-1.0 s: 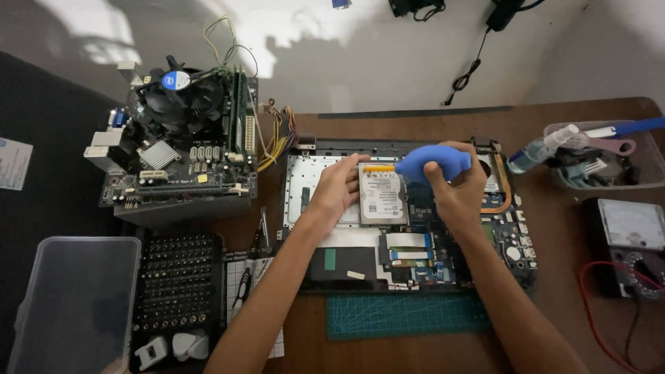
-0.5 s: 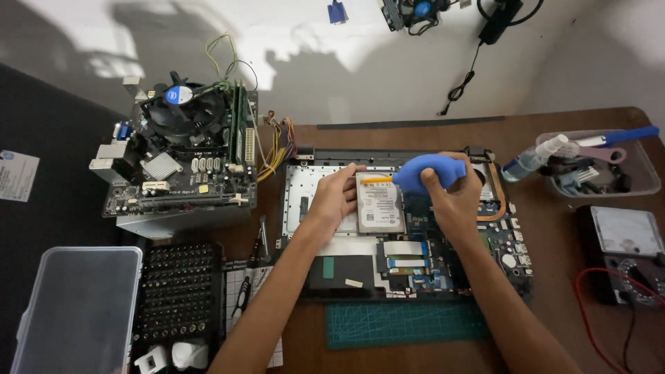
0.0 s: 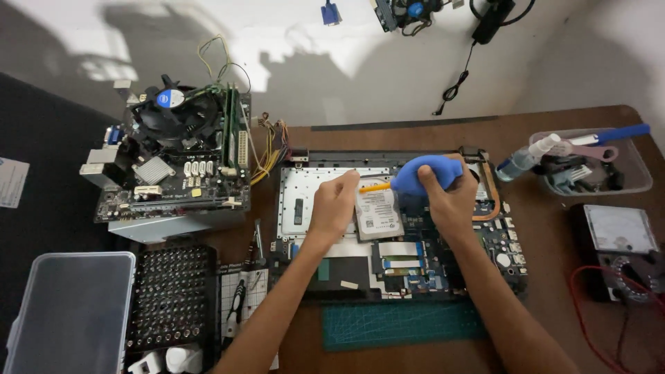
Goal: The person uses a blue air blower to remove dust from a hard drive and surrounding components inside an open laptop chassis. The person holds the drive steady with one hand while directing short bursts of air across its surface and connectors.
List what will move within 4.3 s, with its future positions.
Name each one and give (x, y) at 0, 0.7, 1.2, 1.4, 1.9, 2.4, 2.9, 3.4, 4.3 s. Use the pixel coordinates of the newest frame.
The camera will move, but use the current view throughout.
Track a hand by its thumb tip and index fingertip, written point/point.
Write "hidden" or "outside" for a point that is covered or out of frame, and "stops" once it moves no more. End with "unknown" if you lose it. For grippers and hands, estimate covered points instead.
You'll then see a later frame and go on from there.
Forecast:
blue air blower with orange nozzle: (424, 177) (426, 173) (425, 177) (426, 175) (420, 175) (470, 168) (565, 171) (617, 161) hidden
left hand: (363, 173)/(371, 192) (357, 177)/(360, 194) (359, 178)/(359, 192) (362, 177)/(359, 187) (393, 182)/(385, 153) (466, 190)/(469, 151) (554, 193)/(560, 158) (600, 183)/(609, 148) (573, 181)/(579, 167)
right hand: (423, 163)/(431, 173) (425, 162)/(430, 167) (416, 166)/(427, 173) (420, 165)/(428, 173) (416, 170)/(441, 150) (469, 162)/(493, 143) (564, 165)/(594, 156) (625, 150)/(646, 153) (635, 137)/(645, 128)

